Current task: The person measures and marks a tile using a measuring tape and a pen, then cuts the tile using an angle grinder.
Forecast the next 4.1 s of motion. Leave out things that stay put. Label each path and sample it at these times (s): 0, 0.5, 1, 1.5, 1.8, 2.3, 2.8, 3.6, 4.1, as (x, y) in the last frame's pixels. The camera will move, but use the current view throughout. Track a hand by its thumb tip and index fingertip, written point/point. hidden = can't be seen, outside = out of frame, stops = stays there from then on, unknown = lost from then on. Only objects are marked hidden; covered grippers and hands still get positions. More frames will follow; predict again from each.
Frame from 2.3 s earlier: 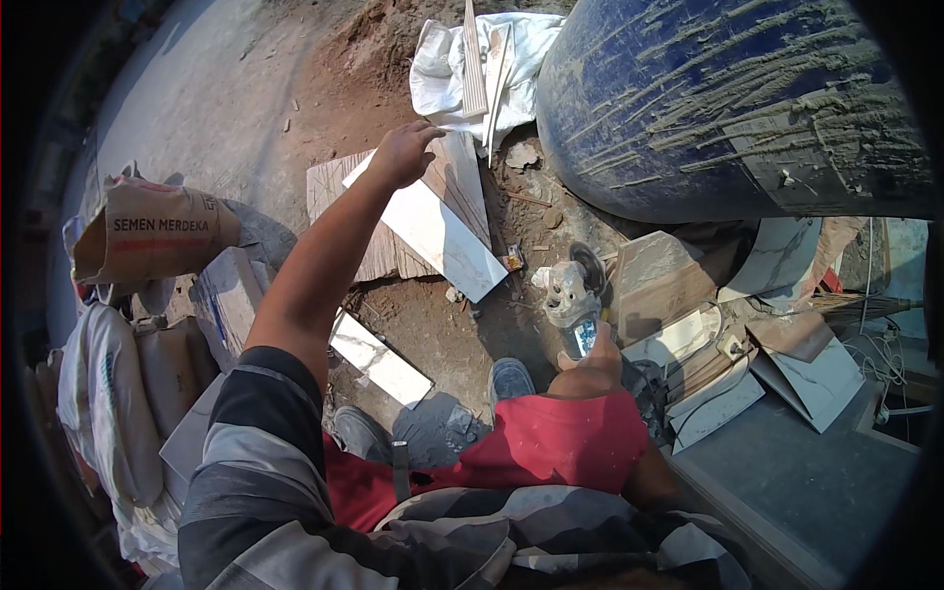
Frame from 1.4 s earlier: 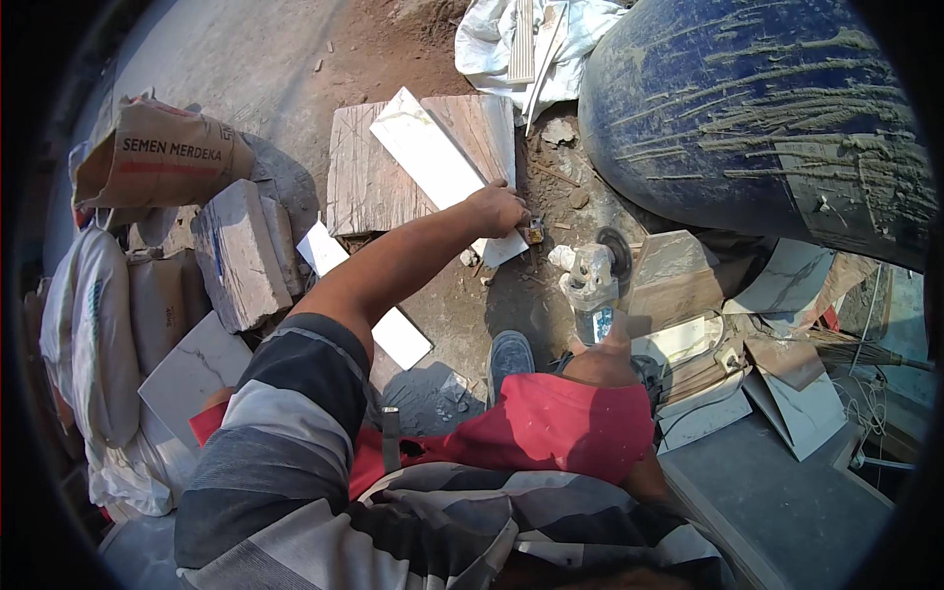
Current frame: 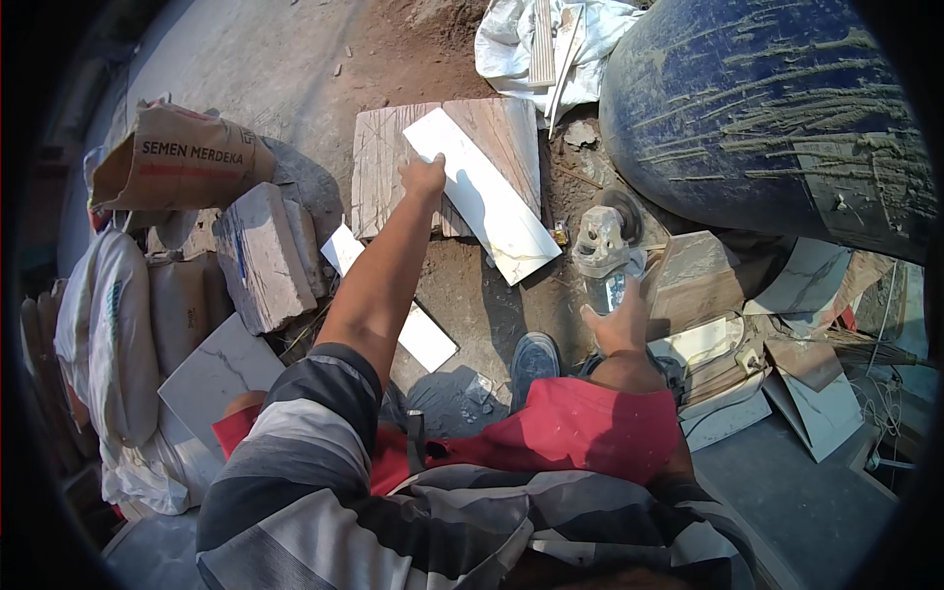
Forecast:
angle grinder: (606, 258) (591, 239) (559, 179) (440, 114) (429, 116) stops
long white marble-look tile: (481, 195) (481, 188) (489, 172) stops
left hand: (441, 157)/(417, 156) (501, 253)/(506, 256) (467, 233)/(458, 218) (446, 205)/(435, 164) (448, 204)/(433, 166) stops
right hand: (584, 308)/(620, 276) (572, 293)/(609, 256) (557, 238)/(587, 208) (453, 161)/(478, 128) (439, 156)/(461, 129) (430, 154)/(448, 127) stops

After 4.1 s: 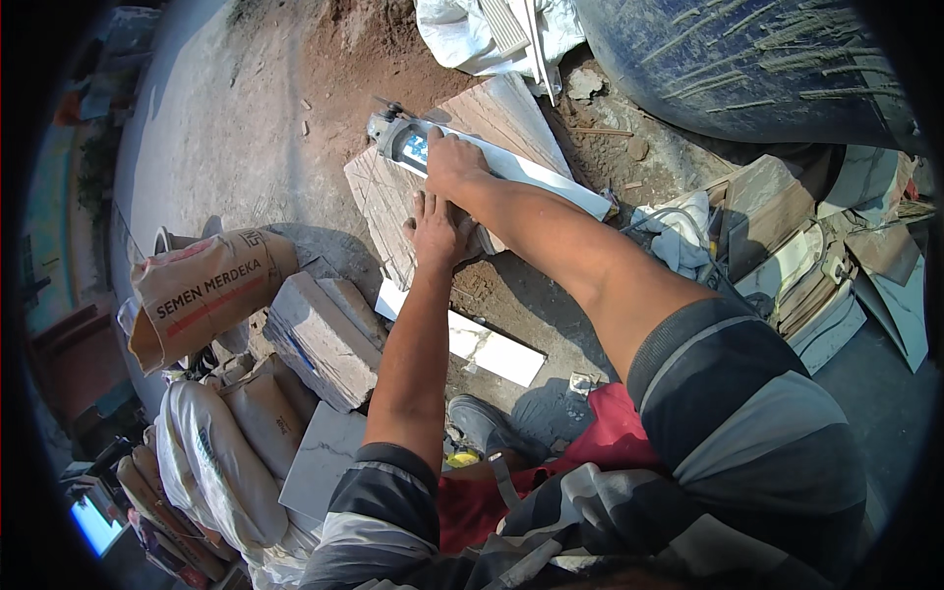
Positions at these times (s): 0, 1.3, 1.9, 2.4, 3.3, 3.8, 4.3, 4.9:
angle grinder: (406, 142) (407, 142) (411, 145) (414, 145) (421, 149) (426, 149) (431, 152) (436, 153)
right hand: (437, 176)/(442, 142) (438, 179)/(445, 142) (437, 183)/(449, 145) (438, 182)/(452, 146) (449, 183)/(459, 148) (452, 190)/(465, 153) (466, 187)/(471, 153) (474, 192)/(477, 157)

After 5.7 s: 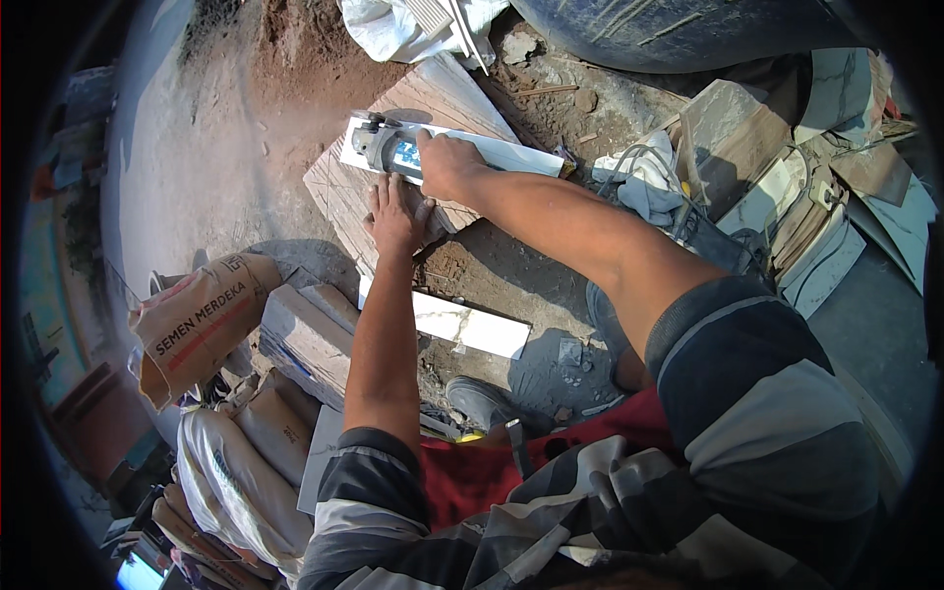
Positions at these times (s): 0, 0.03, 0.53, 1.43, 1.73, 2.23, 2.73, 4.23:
angle grinder: (389, 149) (390, 149) (397, 152) (411, 155) (414, 156) (421, 158) (432, 160) (461, 168)
right hand: (433, 184)/(433, 145) (433, 184)/(433, 145) (441, 185)/(441, 147) (451, 192)/(454, 154) (457, 192)/(458, 154) (466, 193)/(465, 155) (479, 194)/(475, 157) (510, 203)/(503, 165)

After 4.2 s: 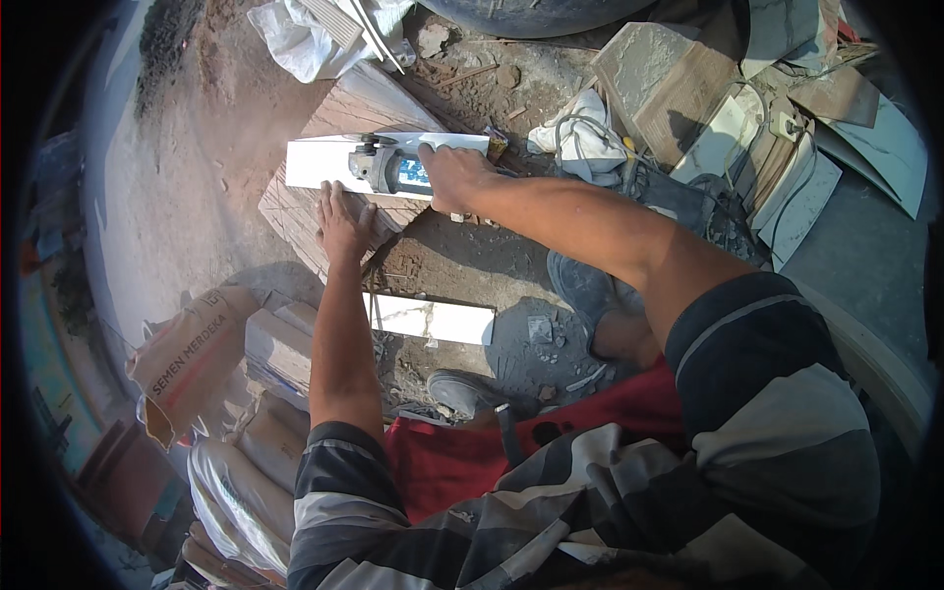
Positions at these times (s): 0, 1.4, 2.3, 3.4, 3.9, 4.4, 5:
angle grinder: (392, 168) (420, 172) (436, 174) (457, 176) (466, 178) (475, 178) (485, 181)
right hand: (446, 192)/(434, 157) (474, 202)/(465, 163) (491, 203)/(481, 165) (511, 205)/(502, 167) (521, 206)/(511, 170) (530, 206)/(520, 171) (541, 209)/(532, 173)

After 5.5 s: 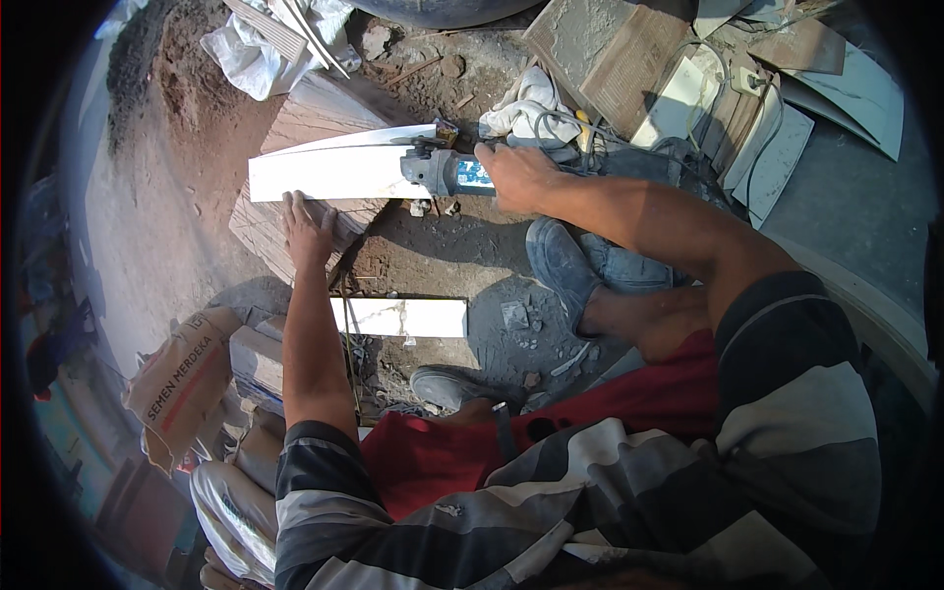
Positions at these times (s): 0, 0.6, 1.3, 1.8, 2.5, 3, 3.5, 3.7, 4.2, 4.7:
angle grinder: (447, 171) (490, 125) (490, 109) (457, 132) (441, 137) (439, 134) (438, 133) (443, 121) (481, 85) (489, 85)
long white marble-look tile: (344, 173) (344, 173) (334, 182) (270, 239) (296, 235) (350, 222) (343, 230) stops
thin white tile sliver: (361, 137) (361, 137) (361, 137) (361, 137) (361, 137) (361, 137) (361, 137) (361, 137) (343, 126) (316, 133)
left hand: (332, 211)/(297, 190) (335, 208)/(301, 200) (399, 209)/(416, 202) (286, 294)/(293, 276) (320, 293)/(333, 276) (411, 276)/(421, 273) (409, 274)/(398, 272) (427, 216)/(430, 212) (441, 113)/(456, 113) (425, 109)/(435, 135)
right hand: (507, 191)/(493, 158) (539, 159)/(534, 116) (524, 169)/(524, 111) (488, 187)/(490, 135) (473, 193)/(475, 140) (476, 200)/(478, 127) (468, 201)/(473, 127) (470, 191)/(482, 113) (495, 161)/(494, 106) (500, 155)/(510, 88)

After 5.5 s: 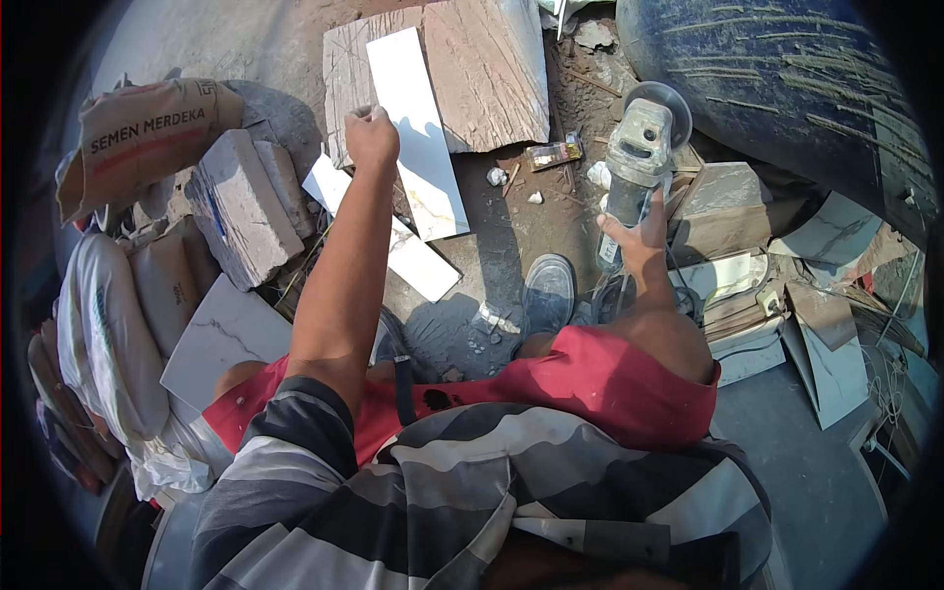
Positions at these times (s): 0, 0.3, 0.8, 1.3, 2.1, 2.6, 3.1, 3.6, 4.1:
angle grinder: (636, 165) (629, 160) (630, 171) (627, 172) (619, 159) (607, 155) (611, 145) (603, 131) (601, 115)
long white marble-look tile: (417, 133) (419, 132) (498, 119) (532, 120) (516, 127) (516, 127) (519, 140) (526, 144) (524, 147)
left hand: (385, 108)/(374, 110) (399, 162)/(406, 173) (472, 142)/(473, 151) (503, 147)/(497, 152) (598, 281)/(595, 228) (590, 241)/(558, 204) (494, 208)/(493, 201) (533, 139)/(533, 91) (531, 139)/(530, 78)
right hand: (604, 215)/(635, 180) (595, 213)/(624, 172) (594, 222)/(624, 181) (595, 222)/(625, 181) (590, 227)/(586, 178) (579, 161)/(604, 143) (593, 152)/(599, 137) (589, 134)/(593, 122) (588, 117)/(587, 109)

